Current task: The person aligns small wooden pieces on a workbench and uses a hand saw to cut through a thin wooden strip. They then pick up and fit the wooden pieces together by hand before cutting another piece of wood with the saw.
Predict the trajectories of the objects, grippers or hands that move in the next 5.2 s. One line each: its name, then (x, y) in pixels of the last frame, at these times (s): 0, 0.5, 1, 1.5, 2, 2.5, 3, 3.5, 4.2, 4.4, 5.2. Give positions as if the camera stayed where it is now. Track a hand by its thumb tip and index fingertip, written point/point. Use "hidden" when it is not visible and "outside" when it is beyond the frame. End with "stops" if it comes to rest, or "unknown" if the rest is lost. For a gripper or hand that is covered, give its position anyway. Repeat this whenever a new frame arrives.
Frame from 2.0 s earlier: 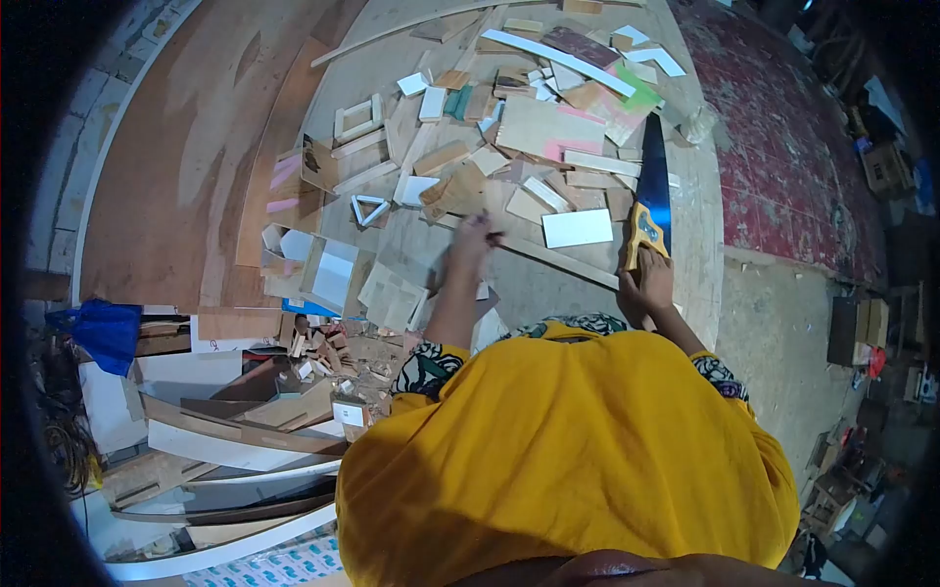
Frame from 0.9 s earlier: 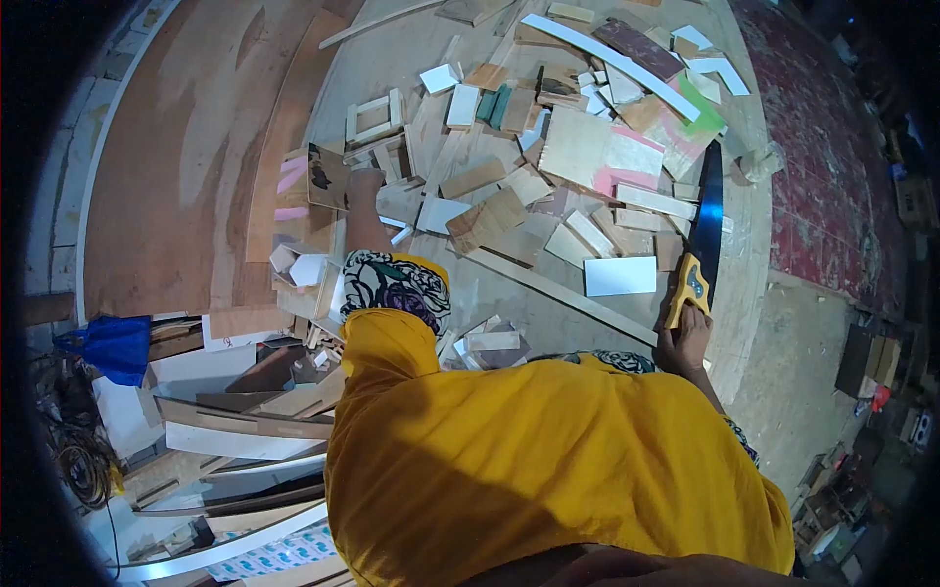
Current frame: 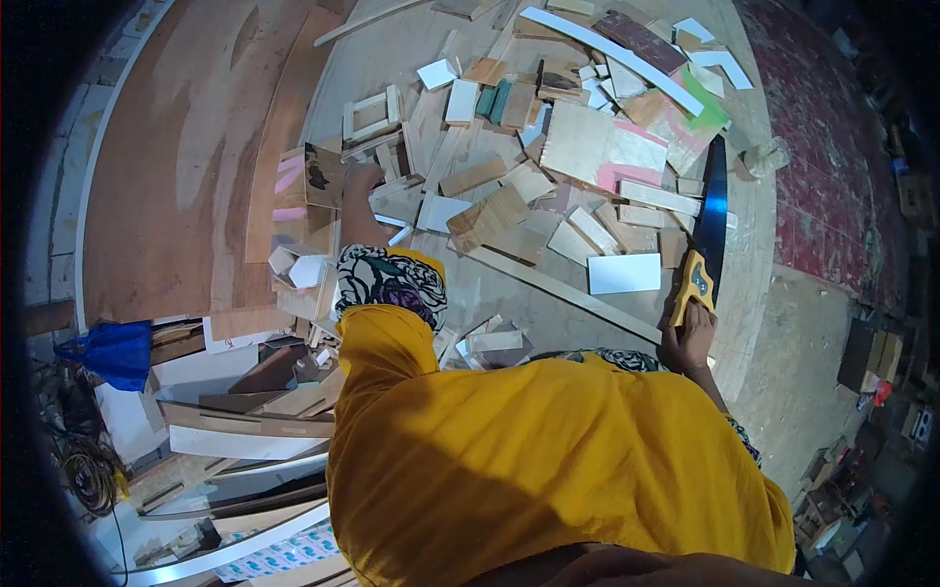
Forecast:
hand saw with yellow handle: (708, 239) (707, 238) (707, 236) (707, 236) (708, 236) (707, 235) (707, 235) (715, 245) (784, 343) (783, 373) (822, 439)
long thin wooden strip: (573, 296) (573, 296) (573, 296) (573, 296) (573, 296) (573, 296) (573, 296) (573, 296) (573, 296) (573, 296) (604, 304)
short wooden piece: hidden hidden hidden hidden hidden hidden hidden (362, 144) (636, 304) (660, 337) (705, 364)
left hand: (387, 173)/(376, 178) (382, 162)/(381, 175) (384, 161)/(379, 175) (384, 164)/(379, 175) (384, 159)/(377, 173) (387, 169)/(377, 174) (382, 165)/(384, 175) (358, 155)/(353, 154) (629, 303)/(634, 297) (655, 336)/(661, 327) (676, 343)/(681, 330)
right hand: (671, 323)/(688, 301) (670, 322)/(688, 300) (671, 322)/(687, 301) (671, 323)/(687, 301) (671, 321)/(687, 301) (673, 320)/(687, 300) (672, 320)/(688, 299) (672, 322)/(686, 301) (742, 331)/(746, 325) (724, 343)/(735, 330) (712, 379)/(719, 368)

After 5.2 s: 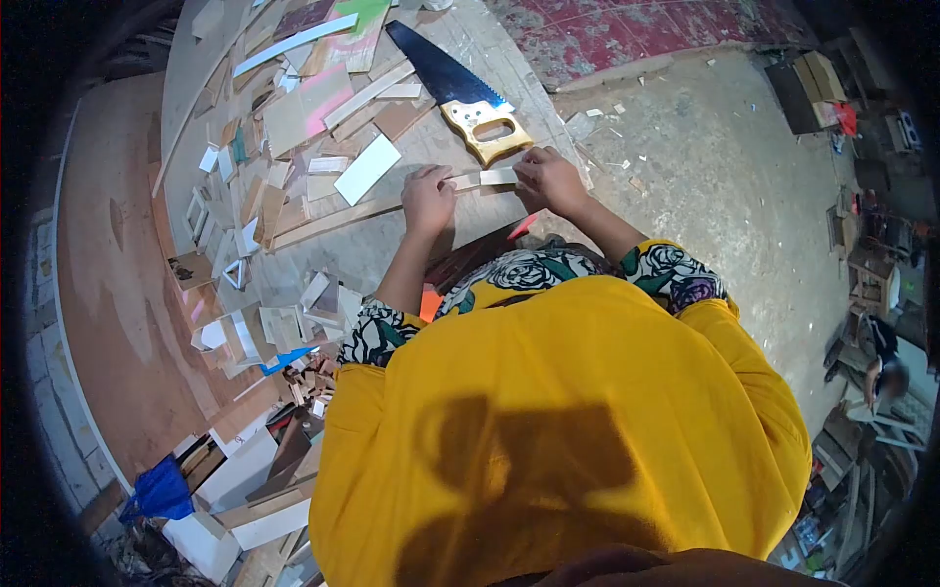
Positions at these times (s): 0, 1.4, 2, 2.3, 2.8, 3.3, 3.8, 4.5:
long thin wooden strip: (385, 205) (391, 196) (407, 195) (397, 195) (376, 199) (359, 209) (359, 210) (433, 201)
short wooden piece: (498, 178) (511, 150) (526, 137) (528, 138) (525, 147) (559, 122) (580, 118) (583, 147)
left hand: (450, 184)/(449, 170) (488, 168)/(485, 150) (501, 154)/(501, 136) (501, 154)/(501, 137) (494, 174)/(500, 133) (514, 161)/(521, 119) (541, 155)/(550, 122) (554, 159)/(544, 163)
right hand: (524, 184)/(520, 169) (534, 158)/(535, 138) (550, 142)/(556, 121) (555, 141)/(562, 122) (572, 172)/(595, 144) (609, 159)/(633, 115) (634, 133)/(626, 106) (622, 148)/(616, 141)

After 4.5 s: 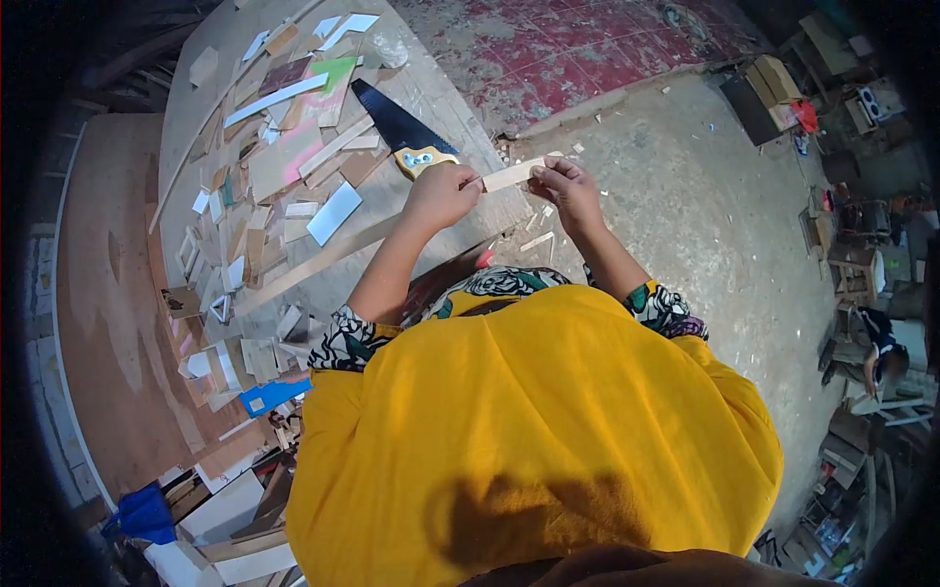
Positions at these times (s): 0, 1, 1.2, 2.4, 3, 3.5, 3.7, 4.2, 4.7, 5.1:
hand saw with yellow handle: (402, 132) (402, 132) (402, 132) (402, 125) (498, 253) (491, 254) (494, 251) (487, 235) (479, 222) (492, 270)
long thin wooden strip: (379, 232) (338, 250) (321, 257) (319, 254) (389, 236) (400, 232) stops
short wooden piece: (513, 175) (466, 199) (448, 162) (360, 180) stops
left hand: (477, 185)/(472, 191) (436, 208)/(431, 217) (407, 212)/(406, 221) (402, 227)/(396, 231) (480, 215)/(477, 209) (469, 209)/(471, 199) (468, 213)/(471, 204) (476, 212)/(475, 206) (477, 220)/(475, 207) (476, 218)/(473, 213)
right hand: (540, 167)/(535, 162) (482, 207)/(477, 187) (454, 177)/(451, 159) (458, 164)/(458, 154) (512, 335)/(520, 337) (491, 327)/(502, 328) (496, 325)/(501, 323) (489, 308)/(495, 308) (483, 293)/(489, 297) (494, 348)/(498, 345)

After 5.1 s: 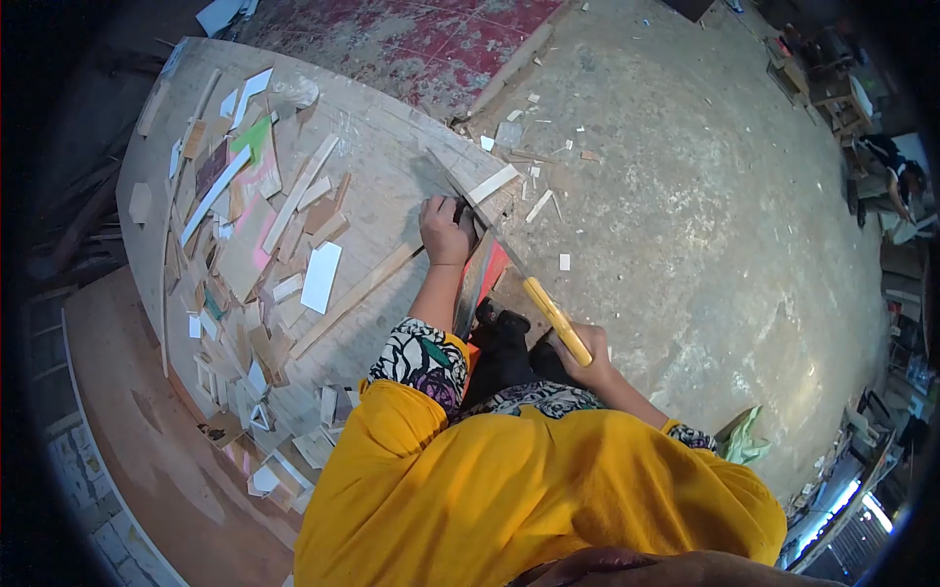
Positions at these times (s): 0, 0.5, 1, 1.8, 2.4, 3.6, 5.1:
hand saw with yellow handle: (511, 258) (505, 250) (503, 257) (533, 286) (531, 278) (500, 250) (478, 248)
left hand: (467, 210)/(461, 206) (464, 208)/(457, 202) (469, 223)/(459, 218) (466, 219)/(457, 215) (465, 216)/(455, 212) (461, 214)/(454, 210) (442, 220)/(433, 217)
right hand: (551, 340)/(554, 335) (548, 324)/(553, 323) (547, 341)/(553, 344) (573, 372)/(582, 376) (570, 359)/(582, 363) (543, 332)/(549, 332) (528, 321)/(533, 316)

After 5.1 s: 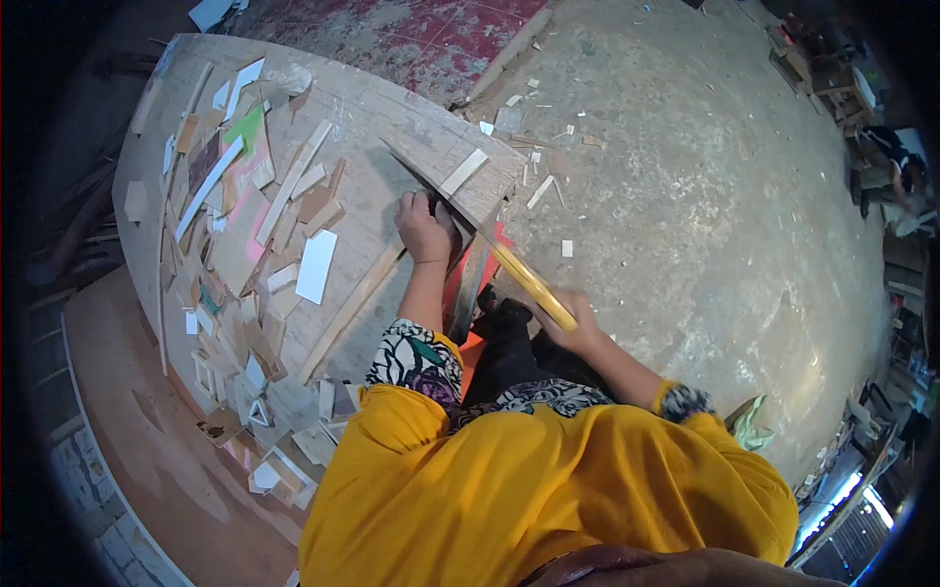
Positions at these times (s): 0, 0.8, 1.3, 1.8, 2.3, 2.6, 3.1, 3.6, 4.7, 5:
hand saw with yellow handle: (479, 232) (488, 265) (504, 272) (476, 253) (438, 212) (464, 239) (444, 220) (448, 217) (471, 241) (518, 257)
long thin wooden strip: (383, 264) (383, 276) (383, 276) (379, 275) (377, 271) (376, 271) (376, 271) (375, 270) (346, 295) (344, 299)
right hand: (532, 309)/(537, 304) (539, 346)/(550, 348) (557, 350)/(559, 345) (520, 331)/(522, 316) (489, 279)/(495, 279) (513, 319)/(509, 302) (491, 284)/(494, 280) (507, 296)/(507, 287) (524, 314)/(526, 305) (575, 330)/(578, 327)

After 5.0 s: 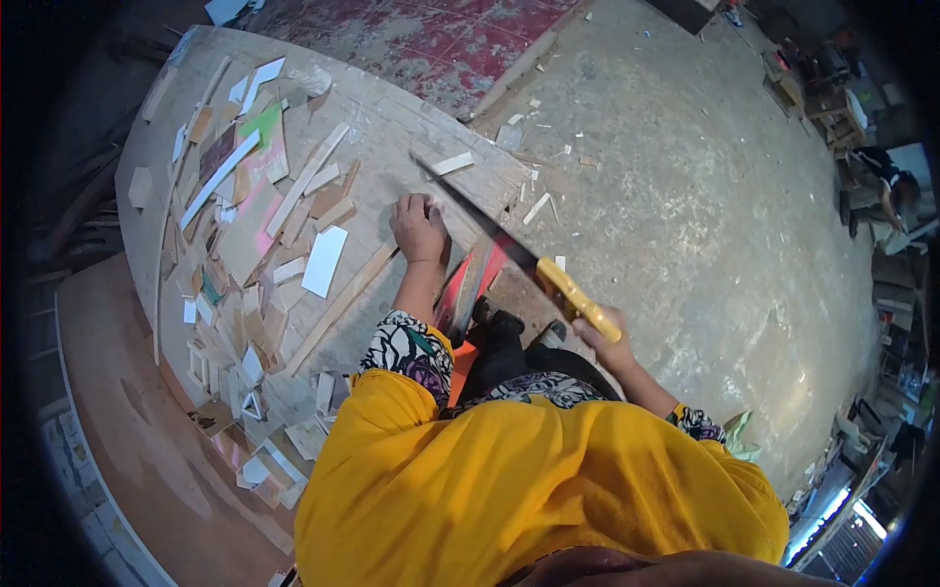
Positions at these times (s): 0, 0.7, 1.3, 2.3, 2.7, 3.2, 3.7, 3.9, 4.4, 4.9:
hand saw with yellow handle: (521, 255) (489, 190) (342, 136) (334, 149) stops
short pale wooden piece: (452, 164) (452, 164) (452, 164) (411, 227) (422, 210) stops
left hand: (437, 208)/(429, 202) (442, 220)/(431, 199) (408, 259)/(391, 233) (401, 246)/(390, 232) (409, 241)/(395, 222) (403, 238)/(397, 226) (402, 235)/(396, 225) stops
right hand: (572, 326)/(574, 324) (538, 249)/(550, 242) (393, 155)/(393, 146) (430, 213)/(417, 209) (452, 195)/(450, 179) (436, 197)/(445, 195) (435, 198)/(448, 197) (435, 196)/(447, 194) stops

